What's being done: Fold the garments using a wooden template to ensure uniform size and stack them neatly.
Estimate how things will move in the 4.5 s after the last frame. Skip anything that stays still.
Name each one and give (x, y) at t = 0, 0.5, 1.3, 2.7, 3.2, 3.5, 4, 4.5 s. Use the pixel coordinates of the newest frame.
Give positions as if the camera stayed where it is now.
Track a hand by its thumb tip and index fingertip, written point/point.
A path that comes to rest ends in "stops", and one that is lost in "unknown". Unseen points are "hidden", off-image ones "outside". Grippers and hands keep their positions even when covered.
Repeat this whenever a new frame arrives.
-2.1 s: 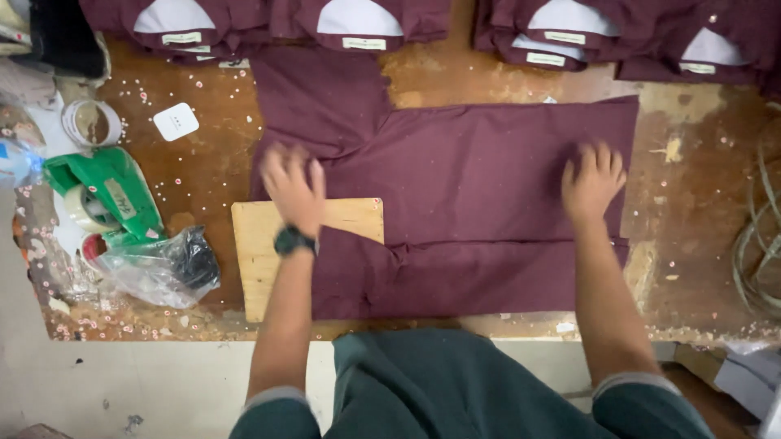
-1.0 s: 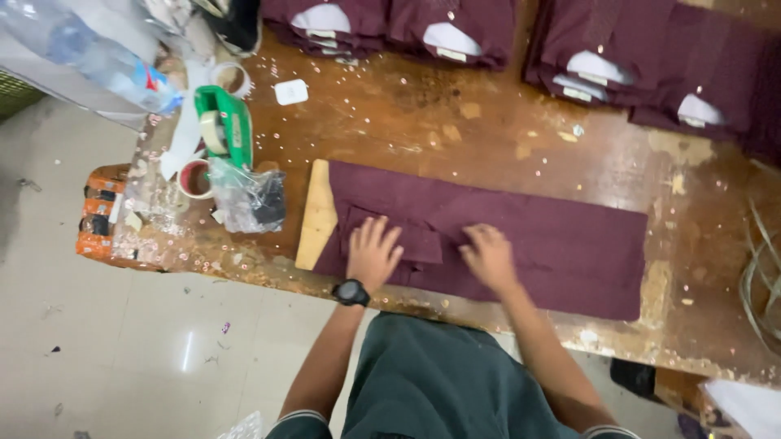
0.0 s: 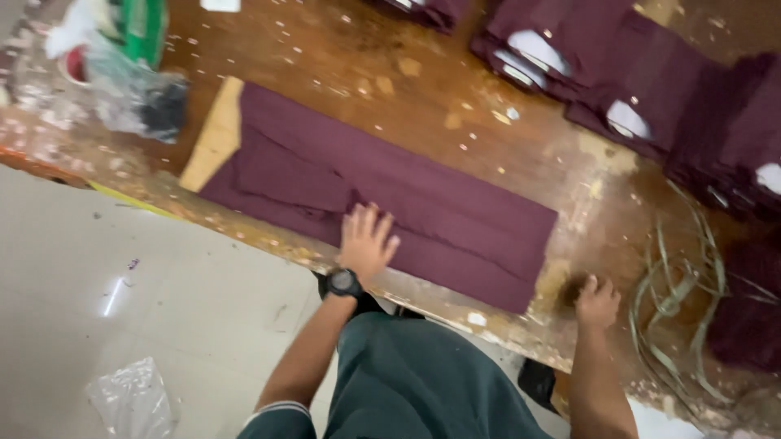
wooden folding board: (216, 137) (216, 137) (216, 137) (216, 137) (331, 227) (344, 233) (348, 233) (355, 201)
maroon shirt: (384, 201) (379, 203) (347, 198) (276, 170) (287, 170) (295, 170) (304, 171) (311, 139)
left hand: (398, 238)/(392, 215) (503, 303)/(508, 299) (388, 266)/(361, 257) (193, 194)/(195, 198) (267, 255)/(264, 237) (271, 244)/(263, 237) (268, 239)/(258, 239) (260, 187)/(259, 185)
right hand: (593, 278)/(607, 280) (535, 212)/(547, 203) (473, 243)/(452, 230) (272, 112)/(285, 101) (356, 156)/(336, 154) (365, 171)/(361, 161) (390, 206)/(392, 201) (353, 206)/(354, 207)

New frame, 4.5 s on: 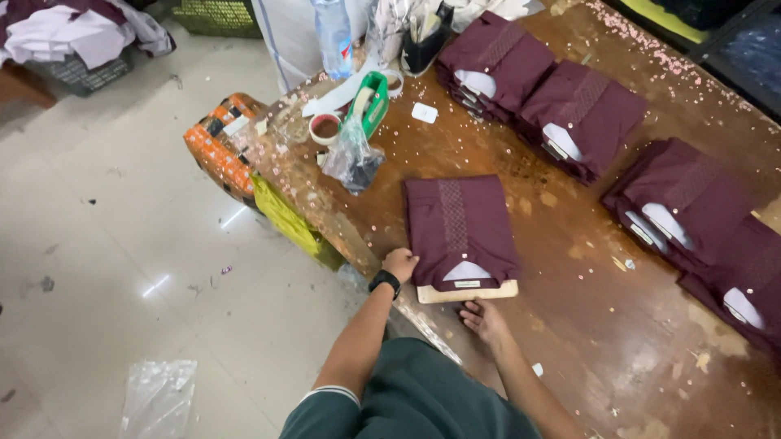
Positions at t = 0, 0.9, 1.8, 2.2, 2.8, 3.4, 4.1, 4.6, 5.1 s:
wooden folding board: (467, 293) (572, 389) (613, 272) stops
maroon shirt: (461, 232) (466, 224) (463, 226) (479, 269) (542, 302) outside outside stops
left hand: (418, 256)/(412, 253) (425, 253)/(417, 252) (423, 267)/(416, 262) (432, 270)/(421, 260) (523, 287)/(533, 269) outside (614, 330)/(624, 317) (431, 385)/(437, 361) outside
right hand: (476, 297)/(473, 299) (559, 437)/(563, 432) (512, 263)/(518, 255) (510, 303)/(514, 300) (574, 338)/(576, 321) outside (645, 379)/(662, 369) (506, 388)/(524, 369) outside

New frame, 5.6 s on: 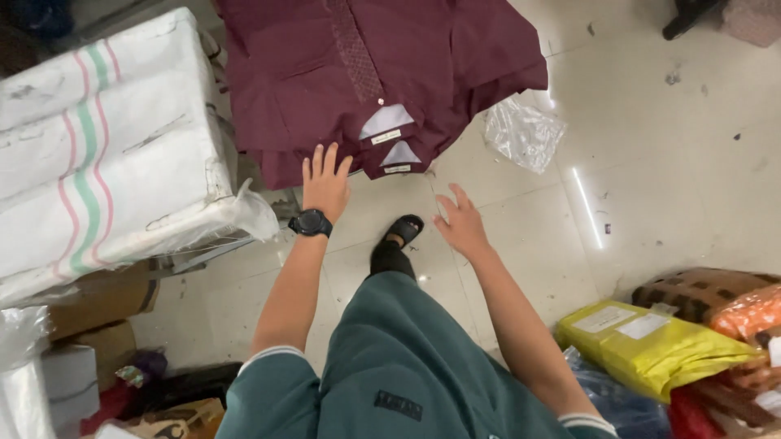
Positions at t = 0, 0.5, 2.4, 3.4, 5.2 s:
maroon shirt: (372, 61) outside outside outside outside
left hand: (343, 184)/(348, 159) (322, 118)/(329, 106) outside outside outside
right hand: (437, 215)/(440, 196) (440, 115)/(449, 105) outside outside outside

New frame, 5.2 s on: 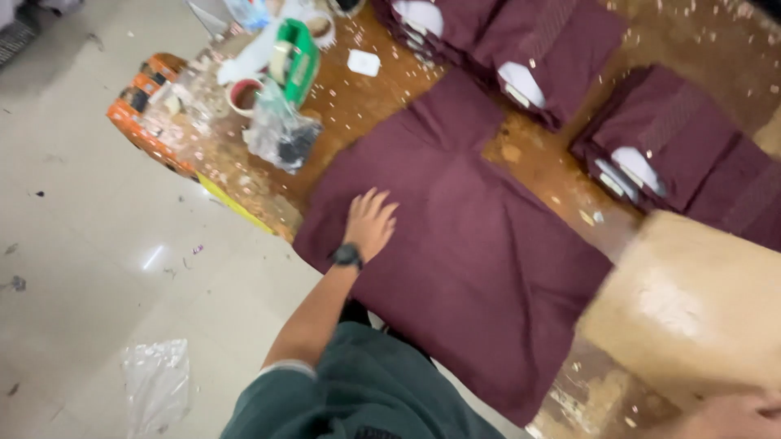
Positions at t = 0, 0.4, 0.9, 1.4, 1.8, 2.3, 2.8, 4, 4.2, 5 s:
wooden folding board: (689, 311) (425, 249) (369, 210) (393, 202) (400, 236) (374, 206) (366, 194) stops
maroon shirt: (458, 250) (458, 250) (458, 250) (458, 250) (458, 250) (458, 250) (458, 250) (449, 269) (441, 289) (466, 244)
left hand: (392, 223)/(396, 209) (300, 217)/(306, 207) (278, 195)/(282, 174) (300, 189)/(307, 173) (312, 226)/(316, 206) (295, 209)/(296, 189) (256, 239)/(251, 225) (301, 295)/(299, 284) (270, 308)/(272, 298) (387, 251)/(398, 235)
right hand: (752, 377)/(747, 376) (467, 225)/(470, 221) (362, 205)/(374, 189) (366, 265)/(392, 256) (400, 289)/(419, 285) (363, 281)/(379, 268) (463, 422)/(477, 429) (456, 397)/(444, 369) (461, 422)/(455, 416) (443, 319)/(457, 307)

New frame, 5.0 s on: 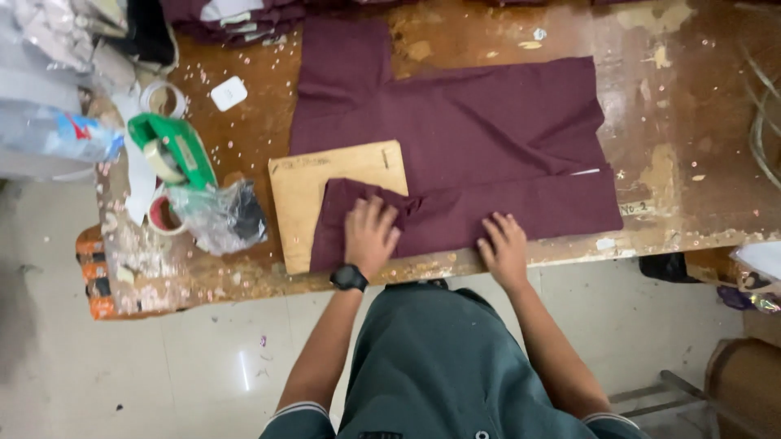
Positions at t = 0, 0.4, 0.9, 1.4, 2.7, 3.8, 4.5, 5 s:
maroon shirt: (451, 165) (453, 145) (456, 128) (458, 162) (454, 184) (430, 191) (362, 211) (332, 215)
left hand: (394, 228)/(391, 209) (409, 215)/(405, 198) (337, 91)/(322, 86) (326, 158)/(289, 135) (511, 213)/(503, 194) (508, 236)/(495, 236) (379, 246)/(377, 241) (312, 267)/(311, 274)
right hand: (486, 238)/(490, 219) (584, 163)/(605, 151) (573, 68)/(578, 41) (592, 125)/(592, 113) (611, 141)/(621, 135) (550, 173)/(531, 168) (352, 210)/(352, 201) (315, 170)/(313, 150)

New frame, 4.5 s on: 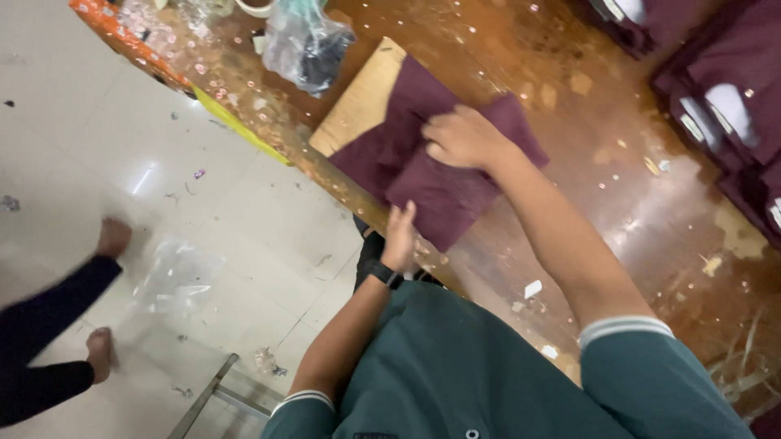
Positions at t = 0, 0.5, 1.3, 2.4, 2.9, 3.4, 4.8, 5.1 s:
wooden folding board: (360, 100) (360, 100) (453, 224) (462, 231) (555, 276) (594, 227) stops
maroon shirt: (433, 159) (402, 135) (437, 162) (439, 150) (439, 174) (424, 175) outside outside
left hand: (410, 198)/(406, 192) (340, 160)/(328, 164) (389, 238)/(386, 225) (384, 200)/(380, 199) (386, 212)/(382, 217) (370, 206)/(365, 204) outside outside
right hand: (429, 150)/(433, 142) (423, 86)/(437, 68) (514, 191)/(510, 175) (465, 252)/(460, 258) (568, 351)/(565, 353) (497, 205)/(510, 193) outside outside

